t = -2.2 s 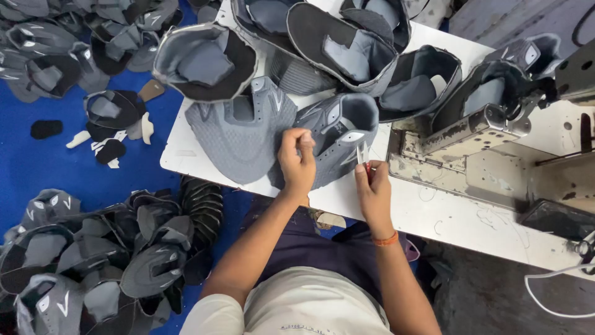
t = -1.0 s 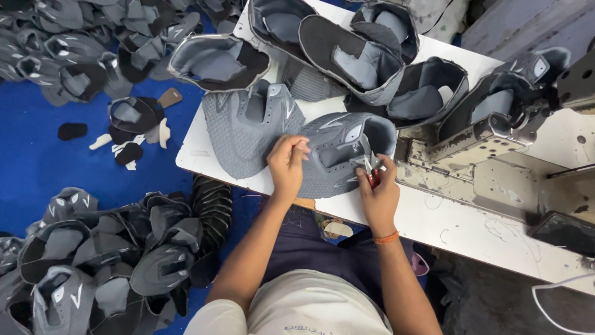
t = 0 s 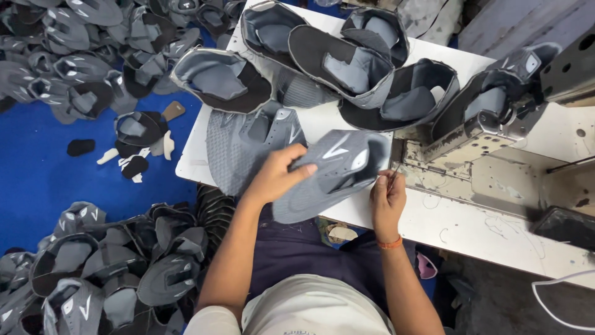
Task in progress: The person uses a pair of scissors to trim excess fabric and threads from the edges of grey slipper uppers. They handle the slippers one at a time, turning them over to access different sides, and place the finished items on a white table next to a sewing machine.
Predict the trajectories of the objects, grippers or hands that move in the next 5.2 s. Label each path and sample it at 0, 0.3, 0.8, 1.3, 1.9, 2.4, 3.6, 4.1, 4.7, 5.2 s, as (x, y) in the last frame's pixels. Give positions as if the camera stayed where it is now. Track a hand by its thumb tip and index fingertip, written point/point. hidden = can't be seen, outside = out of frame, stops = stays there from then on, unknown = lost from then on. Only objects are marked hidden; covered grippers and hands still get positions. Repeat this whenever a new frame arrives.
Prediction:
red-handled thread snips: (393, 177) (401, 180) (385, 179) (371, 177) (338, 168) (331, 174) (320, 193) (322, 189) stops
grey shoe upper: (333, 173) (325, 130) (335, 160) (329, 159) (332, 155) (329, 173) stops
left hand: (314, 169)/(308, 162) (333, 182)/(337, 178) (316, 199)/(314, 196) (329, 195)/(331, 178) (314, 185)/(309, 178) (308, 190)/(310, 187) (308, 185)/(308, 184) (300, 187)/(297, 180) (301, 181)/(299, 180) (315, 169)/(316, 158)
right hand: (382, 176)/(379, 176) (390, 178)/(385, 178) (379, 182)/(370, 177) (364, 184)/(369, 179) (334, 179)/(344, 167) (327, 185)/(340, 175) (323, 200)/(334, 196) (322, 198)/(335, 188) (317, 199)/(330, 191) (316, 197)/(329, 188)

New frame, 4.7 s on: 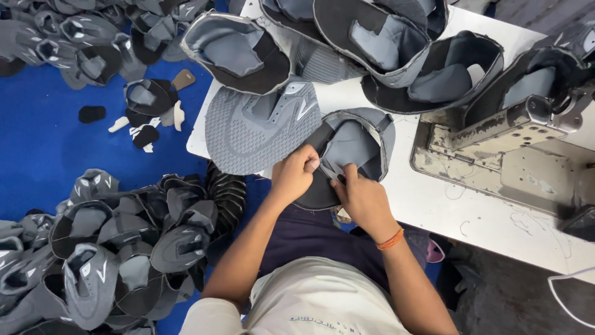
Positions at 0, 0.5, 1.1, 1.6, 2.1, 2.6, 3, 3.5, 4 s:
red-handled thread snips: (333, 172) (336, 170) (337, 169) (337, 169) (372, 182) (375, 183) (390, 177) (447, 188) (433, 195)
grey shoe upper: (346, 156) (348, 152) (338, 144) (345, 155) (374, 172) (371, 179) (373, 177) (367, 162) (365, 164)
left hand: (318, 161)/(315, 160) (335, 150)/(336, 139) (377, 153)/(373, 155) (186, 89)/(159, 65) (351, 158)/(347, 142) (311, 143)/(316, 138) (315, 178)/(347, 166) (350, 169)/(349, 159) (333, 147)/(338, 142)
right hand: (333, 182)/(348, 174) (332, 180)/(347, 171) (338, 185)/(344, 184) (334, 178)/(348, 169) (366, 192)/(380, 183) (369, 189)/(380, 189) (389, 182)/(387, 186) (433, 182)/(422, 185) (426, 204)/(410, 177)

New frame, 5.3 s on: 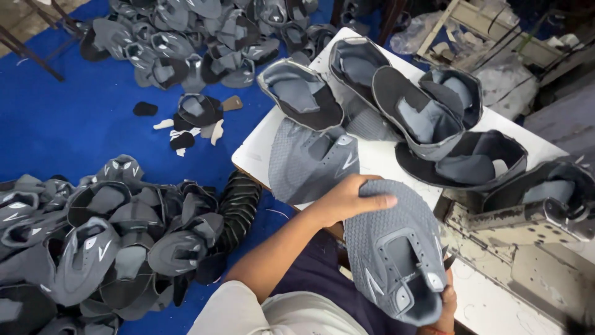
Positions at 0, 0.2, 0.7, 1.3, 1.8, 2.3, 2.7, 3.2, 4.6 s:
red-handled thread snips: (448, 263) (453, 266) (441, 255) (454, 258) (453, 254) (394, 231) (386, 224) (391, 222) (420, 218)
grey shoe upper: (311, 163) (311, 163) (286, 142) (389, 208) (389, 211) (395, 202) (397, 202) (405, 200) (401, 197)
left hand: (392, 202)/(397, 194) (395, 212)/(400, 198) (340, 134)/(345, 105) (399, 231)/(411, 220) (368, 219)/(364, 215) (378, 221)/(375, 214) (376, 214)/(375, 211) (375, 186)/(380, 172) (368, 183)/(365, 164)
right hand: (456, 289)/(436, 256) (464, 280)/(437, 254) (426, 253)/(416, 254) (443, 253)/(432, 251) (442, 252)/(431, 248) (389, 238)/(406, 231) (382, 233)/(396, 233) (384, 227)/(400, 227) (412, 223)/(418, 220)

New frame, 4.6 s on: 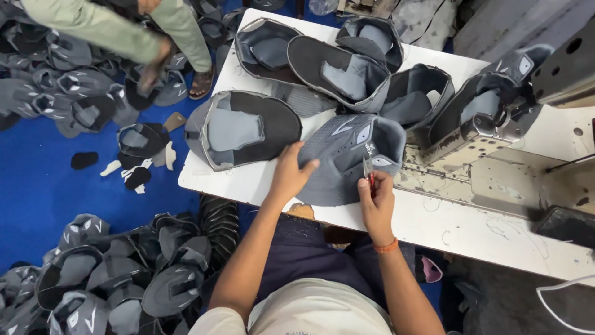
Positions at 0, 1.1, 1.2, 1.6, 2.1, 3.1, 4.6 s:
red-handled thread snips: (369, 174) (361, 184) (354, 190) (345, 190) (351, 187) (336, 184) (369, 192)
grey shoe upper: (351, 158) (355, 165) (351, 167) (347, 168) (348, 169) (343, 170) (370, 227)
left hand: (312, 158)/(302, 142) (338, 180)/(341, 171) (334, 182)/(336, 174) (330, 177)/(328, 178) (328, 171)/(325, 171) (327, 177)/(324, 178) (284, 156)/(287, 156)
right hand: (363, 181)/(369, 176) (355, 193)/(369, 187) (350, 196)/(364, 190) (345, 201)/(358, 196) (347, 193)/(360, 188) (335, 191)/(348, 188) (361, 198)/(374, 192)

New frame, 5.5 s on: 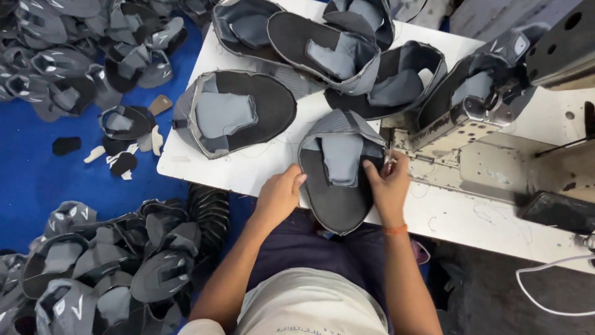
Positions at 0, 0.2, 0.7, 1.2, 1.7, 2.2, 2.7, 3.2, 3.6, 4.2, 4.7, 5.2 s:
red-handled thread snips: (389, 162) (390, 171) (392, 172) (397, 169) (388, 168) (391, 166) (415, 172) (424, 167) (394, 173) hidden hidden hidden
grey shoe upper: (341, 170) (336, 171) (334, 169) (337, 171) (333, 172) (335, 172) (351, 185) (260, 49) hidden hidden hidden hidden
grey shoe upper: (234, 113) (234, 113) (234, 113) (234, 113) (234, 113) (234, 113) (234, 113) (234, 113) (229, 126) (251, 176) (246, 183) (253, 182)
left hand: (305, 176)/(298, 178) (276, 171)/(276, 168) (361, 177)/(357, 170) (309, 158)/(309, 160) (336, 161)/(323, 140) (322, 210)/(342, 211) (335, 236)/(350, 219) (182, 35)/(178, 29) (268, 156)/(241, 133) (279, 214)/(277, 210) stops
right hand: (368, 162)/(388, 155) (376, 164)/(383, 161) (384, 162)/(386, 163) (378, 161)/(391, 157) (372, 167)/(388, 156) (377, 164)/(386, 156) (395, 177)/(402, 174) (406, 162)/(407, 166) (385, 172)/(385, 171) (379, 172)/(380, 176) (271, 147)/(285, 144) (268, 142)/(284, 144)

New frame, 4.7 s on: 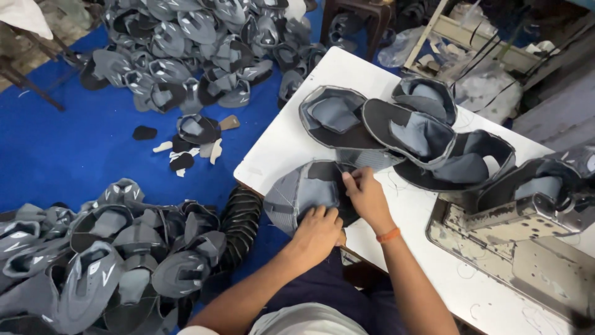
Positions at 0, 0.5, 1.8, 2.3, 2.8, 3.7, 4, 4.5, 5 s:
red-handled thread snips: hidden hidden (431, 222) (434, 231) (391, 241) (380, 226) (379, 226) (379, 211) (444, 245)
grey shoe upper: (314, 197) (318, 199) (353, 209) (360, 205) (385, 209) (390, 212) (398, 211) (401, 209) (396, 213)
left hand: (337, 237)/(334, 231) (335, 236)/(335, 232) (355, 272)/(357, 277) (359, 224)/(356, 211) (368, 236)/(359, 216) (357, 227)/(357, 227) (370, 186)/(368, 180) (371, 193)/(371, 194) (385, 206)/(387, 198)
right hand: (347, 173)/(358, 175) (343, 169)/(355, 176) (428, 231)/(433, 229) (428, 235)/(437, 233) (384, 247)/(400, 239) (377, 235)/(385, 239) (372, 234)/(389, 231) (375, 221)/(388, 221) (436, 244)/(447, 243)

